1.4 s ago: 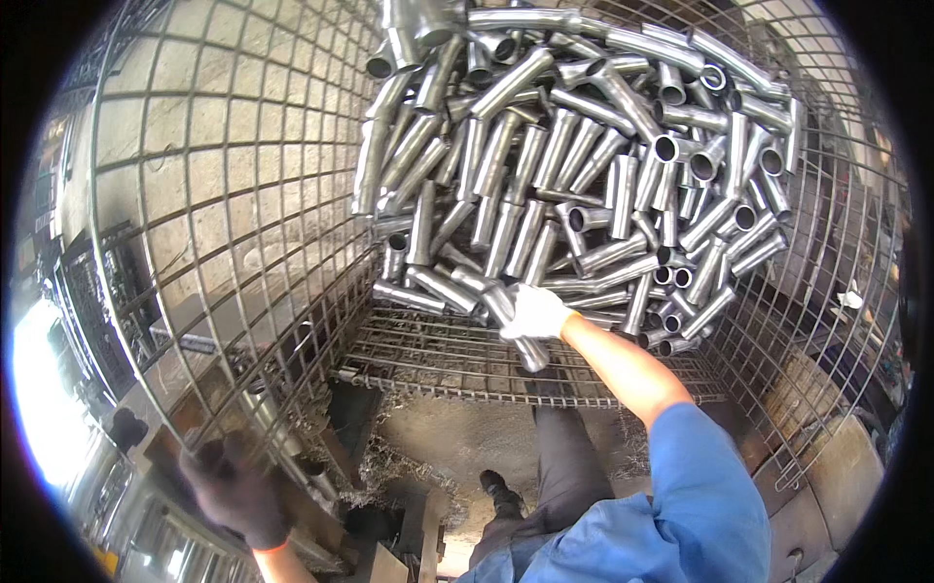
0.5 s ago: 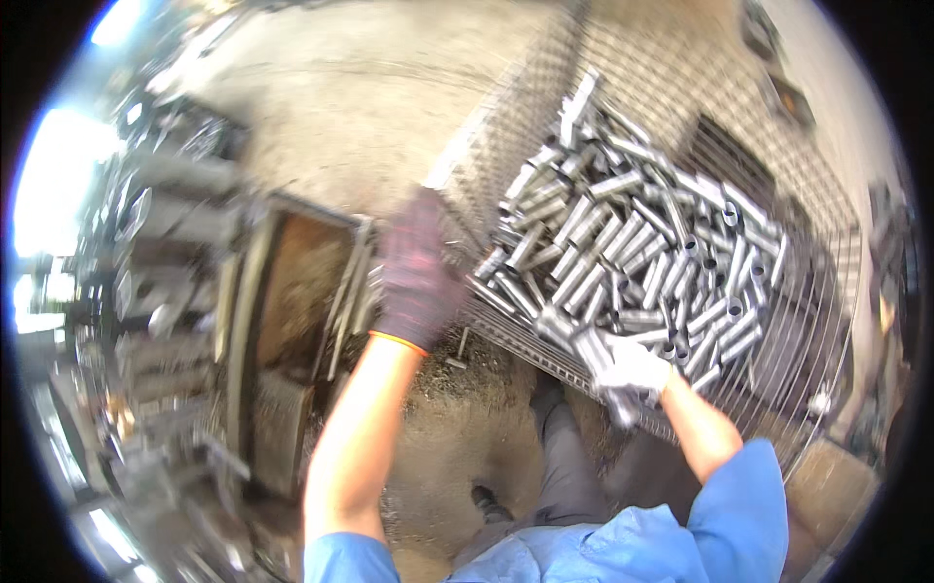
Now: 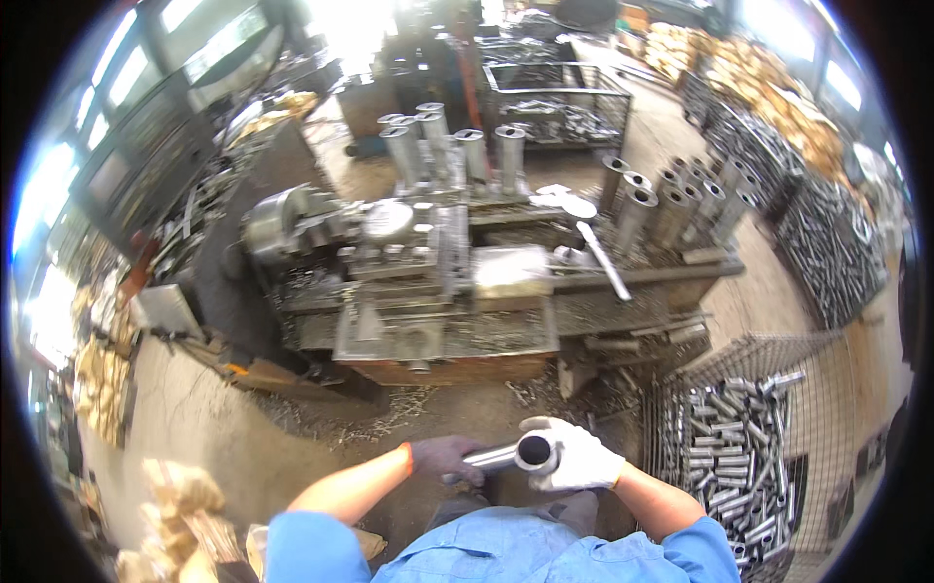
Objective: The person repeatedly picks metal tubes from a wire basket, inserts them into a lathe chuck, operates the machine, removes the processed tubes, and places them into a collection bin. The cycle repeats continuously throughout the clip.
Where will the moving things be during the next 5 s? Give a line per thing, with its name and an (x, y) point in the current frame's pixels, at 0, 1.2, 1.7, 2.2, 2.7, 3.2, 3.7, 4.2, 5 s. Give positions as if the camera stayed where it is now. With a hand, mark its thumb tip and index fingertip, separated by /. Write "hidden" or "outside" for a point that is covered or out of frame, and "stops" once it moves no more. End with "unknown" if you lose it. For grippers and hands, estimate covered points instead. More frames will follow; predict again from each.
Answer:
flared steel tube: (490, 458) (365, 310) (372, 314) (294, 192) (374, 311) (341, 277) stops
flared steel tube: (536, 452) (400, 313) stops
flared steel tube: hidden (353, 215) (354, 217) (357, 216) (392, 208) (361, 125) (290, 302) (304, 331) (397, 351)
curved steel half-sleeve: hidden hidden hidden hidden (410, 214) (401, 142) (333, 307) (338, 331) hidden
curved steel half-sleeve: hidden hidden hidden hidden hidden hidden hidden (326, 358) (343, 343)
left hand: (481, 484)/(494, 453) (341, 292)/(338, 264) (380, 338)/(373, 295) (315, 196)/(307, 194) (394, 321)/(384, 306) (305, 260)/(300, 218) (282, 142)/(295, 137) (319, 315)/(349, 311) (353, 351)/(355, 322)
right hand: (533, 481)/(527, 432) (376, 239)/(382, 228) (379, 242)/(386, 228) (386, 235)/(391, 219) (425, 225)/(436, 209) (379, 179)/(411, 139) (309, 344)/(331, 329) (330, 358)/(334, 362) (401, 389)/(420, 348)

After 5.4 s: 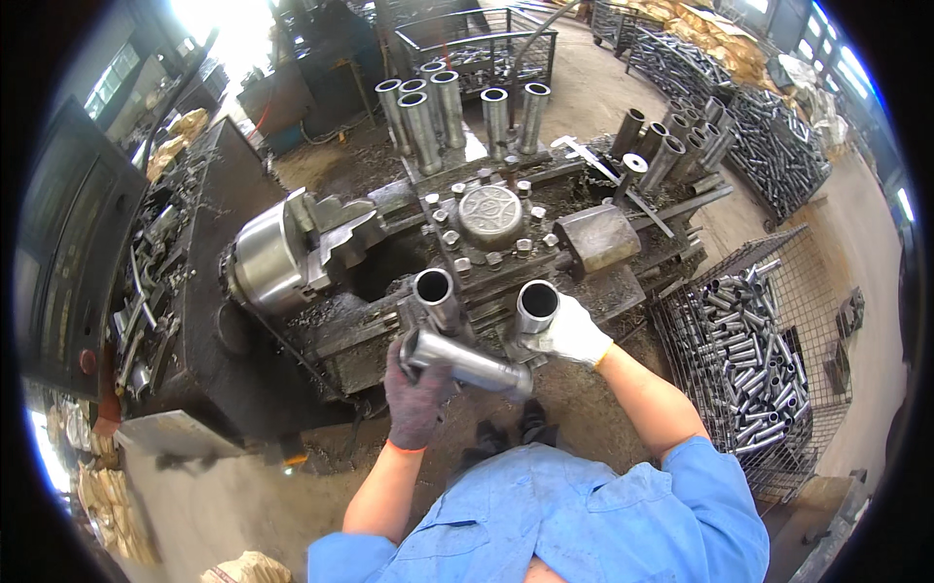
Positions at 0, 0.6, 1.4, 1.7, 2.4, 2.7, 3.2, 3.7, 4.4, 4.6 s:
flared steel tube: (467, 364) (390, 403) (333, 328) (404, 171) (416, 213) (393, 210) (382, 216) stops
curved steel half-sleeve: hidden (429, 330) (374, 328) (413, 172) (414, 215) hidden hidden hidden hidden hidden
curved steel half-sleeve: (445, 377) (380, 410) (343, 363) hidden hidden hidden hidden hidden hidden hidden
left hand: (442, 360)/(423, 333) (330, 384)/(378, 365) (296, 403)/(308, 304) (367, 346)/(369, 328) (347, 413)/(350, 406) (341, 417)/(348, 410) (287, 484)/(305, 485) (221, 448)/(192, 445) (382, 411)/(365, 392) (496, 471)/(488, 467)
right hand: (520, 347)/(526, 305) (433, 367)/(443, 345) (403, 376)/(358, 290) (446, 166)/(416, 149) (417, 239)/(421, 233) (409, 230)/(399, 217) (398, 219)/(386, 193) (597, 216)/(595, 196) (605, 308)/(602, 291) (565, 332)/(551, 283)

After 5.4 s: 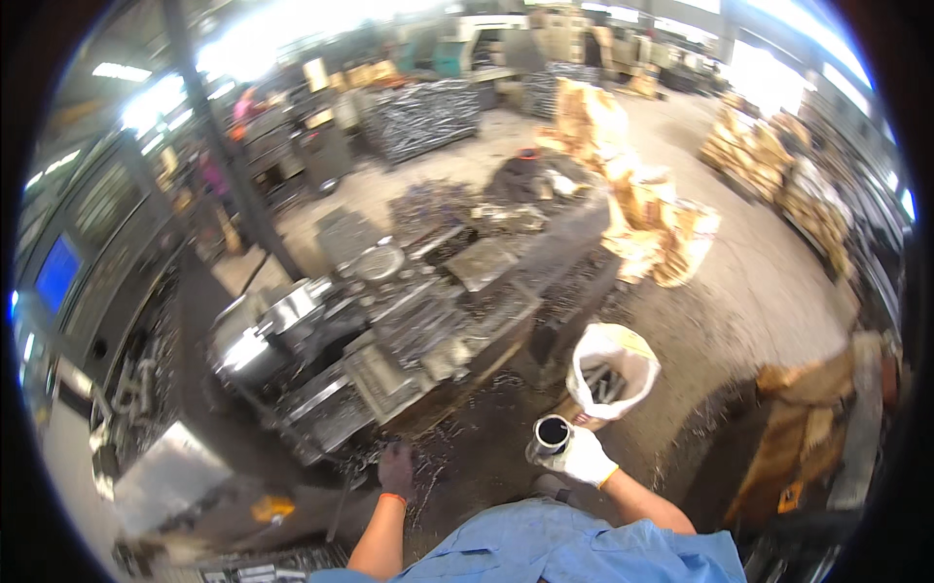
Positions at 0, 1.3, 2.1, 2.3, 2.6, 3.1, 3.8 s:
flared steel tube: (549, 439) (443, 336) stops
flared steel tube: (311, 293) (311, 293) (328, 289) (335, 254) (319, 300) (398, 387) hidden
curved steel half-sleeve: hidden hidden hidden (348, 256) (359, 309) (390, 414) (399, 421)
left hand: (407, 445)/(402, 445) (273, 348)/(235, 317) (263, 330)/(231, 308) (265, 325)/(233, 308) (318, 343)/(282, 310) (365, 397)/(380, 386) (370, 401)/(392, 396)
right hand: (530, 455)/(535, 429) (390, 226)/(397, 225) (357, 305)/(358, 293) (369, 247)/(360, 240) (365, 342)/(381, 298) (439, 437)/(448, 428) (449, 360)/(452, 334)

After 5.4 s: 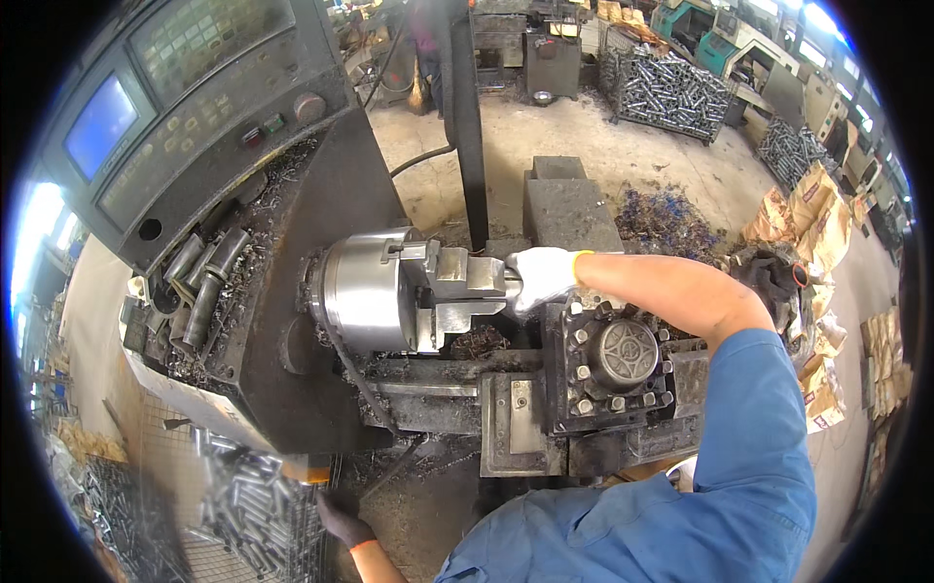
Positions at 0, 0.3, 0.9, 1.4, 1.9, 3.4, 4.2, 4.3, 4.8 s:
left hand: (319, 488)/(334, 491) (294, 483)/(313, 486) (296, 467)/(263, 455) (292, 169)/(253, 127) (442, 582)/(440, 581) unknown
right hand: (525, 312)/(521, 278) (522, 305)/(510, 266) (609, 195)/(609, 166) (596, 479)/(578, 456) (489, 516)/(478, 511) unknown

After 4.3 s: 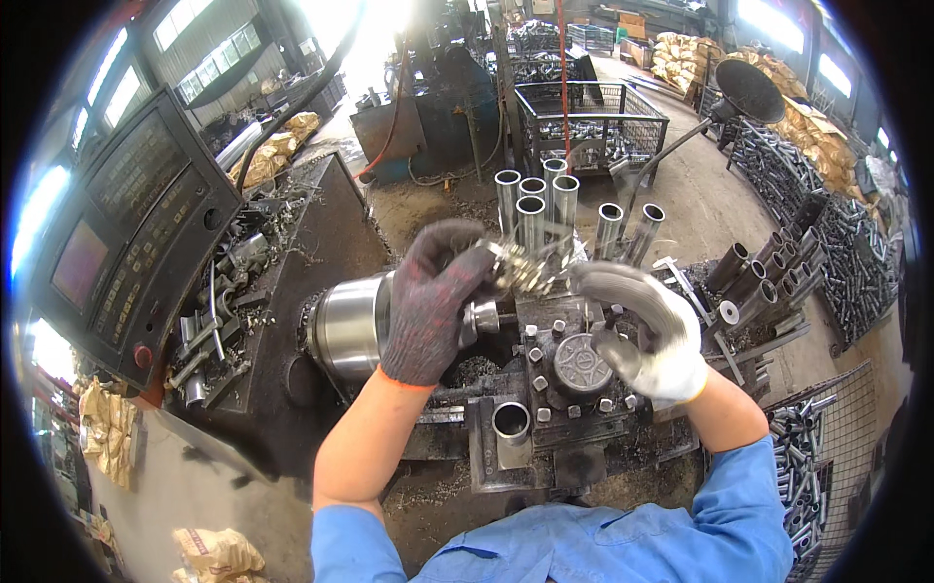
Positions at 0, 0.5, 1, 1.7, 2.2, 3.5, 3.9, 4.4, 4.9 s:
flared steel tube: (511, 429) (511, 429) (511, 429) (511, 429) (511, 429) (509, 416) (444, 438) (454, 440) (509, 294)
flared steel tube: (476, 316) (476, 316) (476, 316) (476, 313) (531, 256) (594, 463) stops
curved steel half-sleeve: hidden hidden hidden hidden (539, 256) hidden (500, 465) (458, 428) (511, 292)
curved steel half-sleeve: hidden hidden hidden hidden hidden (505, 484) (427, 443) (437, 442) hidden
left hand: (480, 255)/(476, 236) (420, 213)/(413, 196) (415, 261)/(401, 227) (410, 303)/(381, 270) (409, 302)/(380, 267) (527, 426)/(489, 383) (390, 409)/(418, 398) (390, 435)/(427, 400) (432, 452)/(424, 436)
right hand: (599, 337)/(591, 282) (588, 355)/(566, 334) (528, 319)/(515, 301) (487, 341)/(491, 338) (548, 297)/(561, 243) (581, 477)/(590, 457) (494, 496)/(509, 474) (447, 475)/(473, 441) (543, 291)/(529, 268)

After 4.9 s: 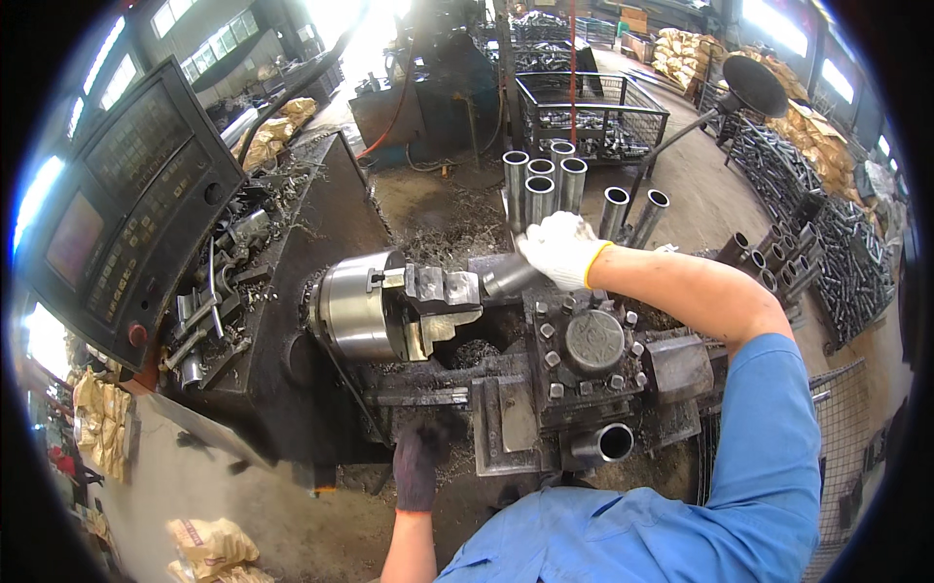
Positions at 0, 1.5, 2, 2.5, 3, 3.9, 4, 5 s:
flared steel tube: (517, 273) (483, 292) (483, 292) (483, 292) hidden hidden hidden hidden
flared steel tube: (601, 446) (601, 446) (601, 446) (596, 436) outside hidden hidden hidden
left hand: (434, 435)/(426, 419) (216, 389)/(185, 372) (262, 367)/(220, 341) outside outside outside outside unknown
right hand: (550, 271)/(536, 248) (669, 345)/(668, 318) (660, 433)/(663, 407) (590, 447)/(593, 428) outside unknown

